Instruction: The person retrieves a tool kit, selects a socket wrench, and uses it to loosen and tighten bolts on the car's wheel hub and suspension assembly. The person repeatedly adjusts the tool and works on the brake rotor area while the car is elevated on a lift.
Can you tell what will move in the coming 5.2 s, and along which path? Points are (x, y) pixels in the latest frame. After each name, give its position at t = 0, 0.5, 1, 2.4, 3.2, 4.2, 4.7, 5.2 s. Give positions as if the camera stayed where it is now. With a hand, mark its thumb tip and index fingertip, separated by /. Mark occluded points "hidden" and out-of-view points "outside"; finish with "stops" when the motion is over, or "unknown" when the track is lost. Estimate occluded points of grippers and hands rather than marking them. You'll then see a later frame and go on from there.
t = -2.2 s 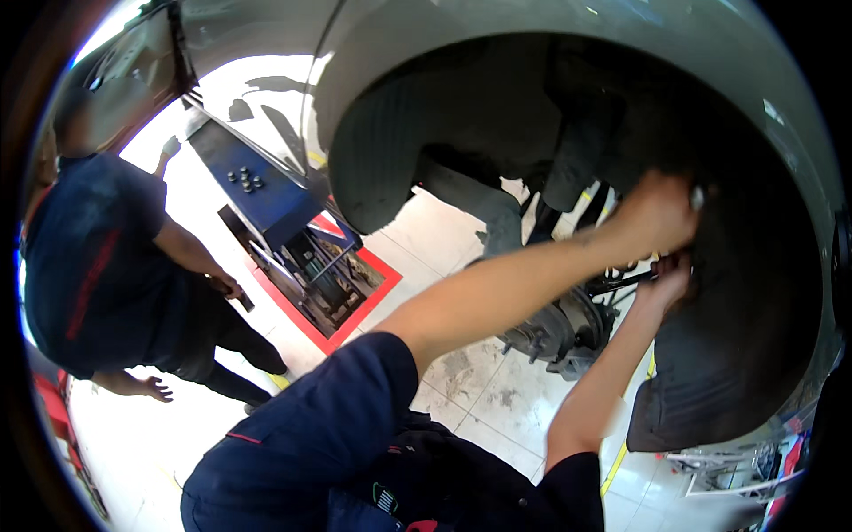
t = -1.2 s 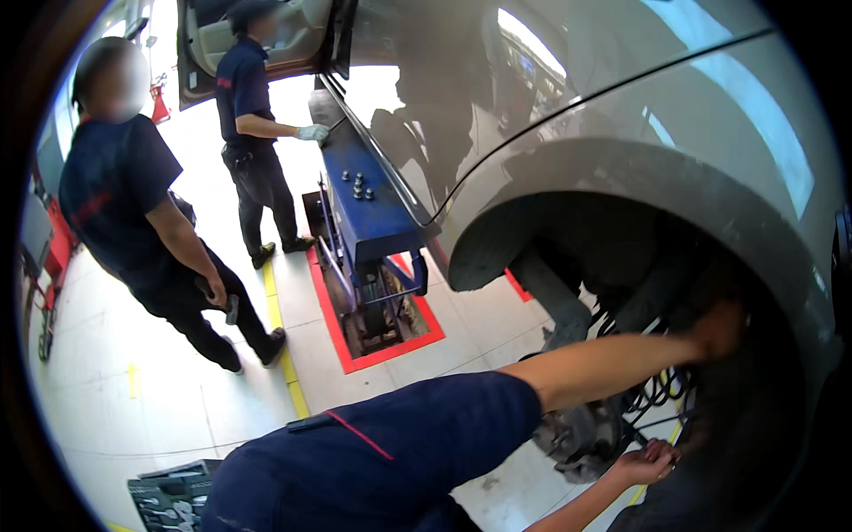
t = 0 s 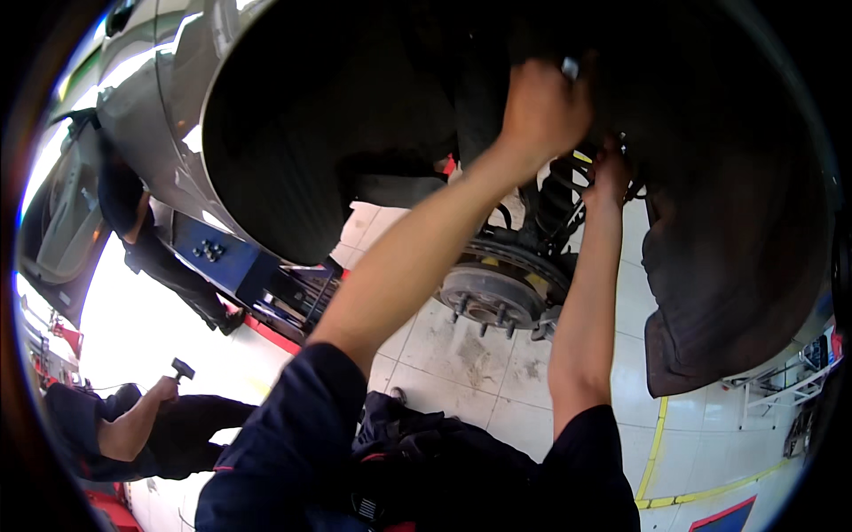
long chrome ratchet wrench: (546, 126) (552, 150) hidden (505, 144) (508, 157) (542, 172) (513, 157) (494, 167)
steel combination wrench: (594, 193) (599, 196) (590, 261) (597, 260) (596, 283) (604, 244) (603, 255) (593, 193)
left hand: (588, 69)/(569, 85) (612, 104)/(596, 110) (554, 46)/(548, 42) (575, 29)/(566, 27) (570, 66)/(558, 56) (599, 120)/(580, 133) (564, 74)/(557, 75) (577, 114)/(551, 127)
right hand: (603, 136)/(602, 141) (620, 157)/(621, 153) (607, 258)/(606, 274) (605, 248)/(604, 256) (600, 286)/(601, 292) (601, 223)/(607, 227) (597, 240)/(605, 246) (604, 150)/(607, 167)

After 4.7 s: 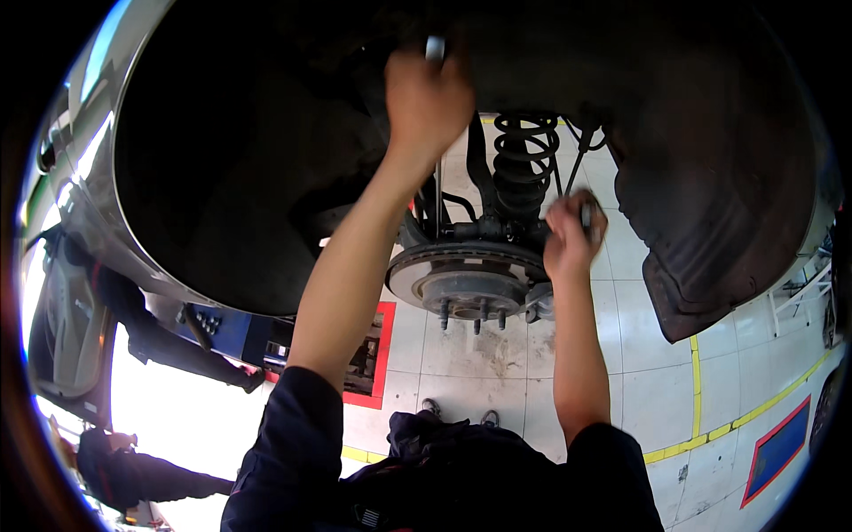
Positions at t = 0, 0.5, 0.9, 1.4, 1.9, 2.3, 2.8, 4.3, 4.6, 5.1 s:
long chrome ratchet wrench: (438, 153) (408, 174) (504, 170) (512, 165) (526, 170) (421, 170) (430, 157) (483, 154) (492, 159) (492, 155)
steel combination wrench: (570, 222) (546, 160) (563, 161) (576, 163) (561, 164) (541, 216) (540, 211) (542, 145) (566, 235) (554, 185)
left hand: (462, 51)/(458, 54) (471, 90)/(453, 113) (501, 182)/(491, 163) (475, 211)/(470, 212) (483, 222)/(477, 229) (440, 212)/(435, 214) (448, 213)/(441, 219) (456, 217)/(447, 220) stops
right hand: (559, 208)/(570, 212) (544, 112)/(553, 128) (576, 121)/(567, 117) (574, 115)/(569, 110) (558, 134)/(556, 133) (523, 204)/(518, 211) (529, 196)/(524, 210) (518, 150)/(518, 161) (524, 234)/(535, 241) (534, 186)/(550, 201)

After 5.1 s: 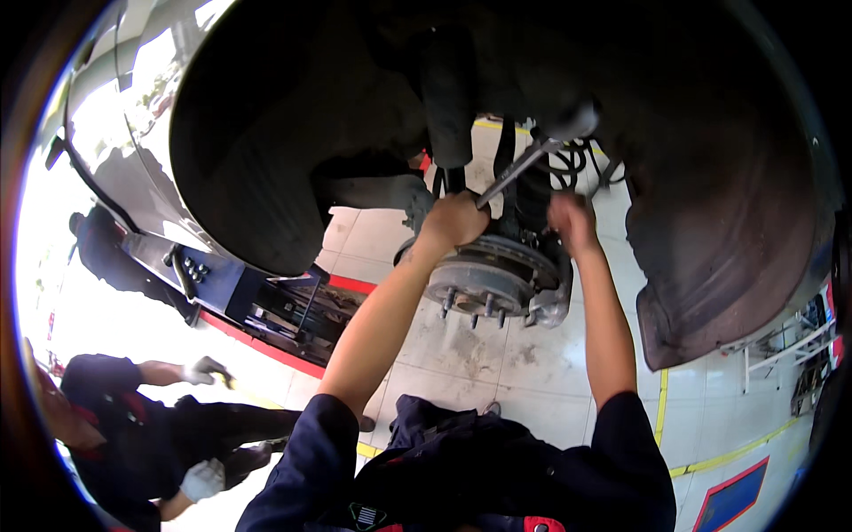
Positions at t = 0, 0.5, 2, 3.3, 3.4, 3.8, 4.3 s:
long chrome ratchet wrench: (522, 162) (507, 160) (490, 149) (488, 162) (489, 160) (494, 160) (504, 160)
steel combination wrench: (575, 202) (588, 195) (519, 227) (594, 186) (582, 180) (548, 172) (556, 178)
right hand: (557, 199)/(569, 217) (583, 176)/(587, 201) (522, 248)/(522, 239) (586, 165)/(585, 161) (568, 161)/(566, 161) (540, 165)/(536, 158) (548, 163)/(547, 157)

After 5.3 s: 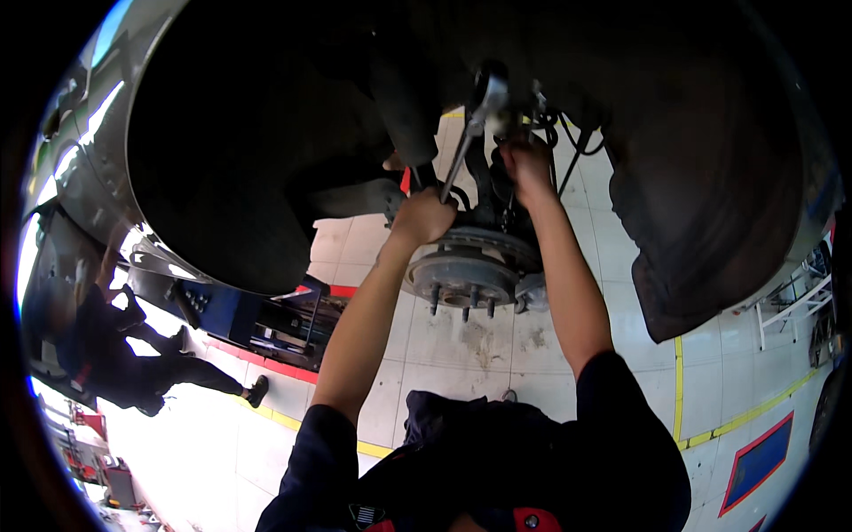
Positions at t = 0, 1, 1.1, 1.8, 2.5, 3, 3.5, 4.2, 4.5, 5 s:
long chrome ratchet wrench: (466, 140) (477, 153) (479, 151) (476, 150) (472, 158) (472, 152) (507, 147) (509, 142) (511, 142) (470, 152)
steel combination wrench: (524, 153) (544, 184) (548, 188) (524, 160) (573, 160) (500, 214) hidden hidden hidden hidden
left hand: (452, 200)/(442, 201) (453, 202)/(448, 207) (454, 201)/(449, 207) (456, 201)/(452, 201) (451, 205)/(443, 208) (449, 201)/(443, 208) (460, 203)/(457, 207) (457, 208)/(455, 208) (457, 205)/(457, 207) (461, 202)/(456, 180)
right hand: (517, 156)/(513, 158) (526, 181)/(529, 184) (530, 195)/(535, 201) (514, 144)/(512, 144) (561, 134)/(547, 136) (516, 228)/(512, 223) (524, 210)/(513, 205) (516, 230)/(503, 221) (520, 223)/(506, 213) (530, 212)/(532, 202)

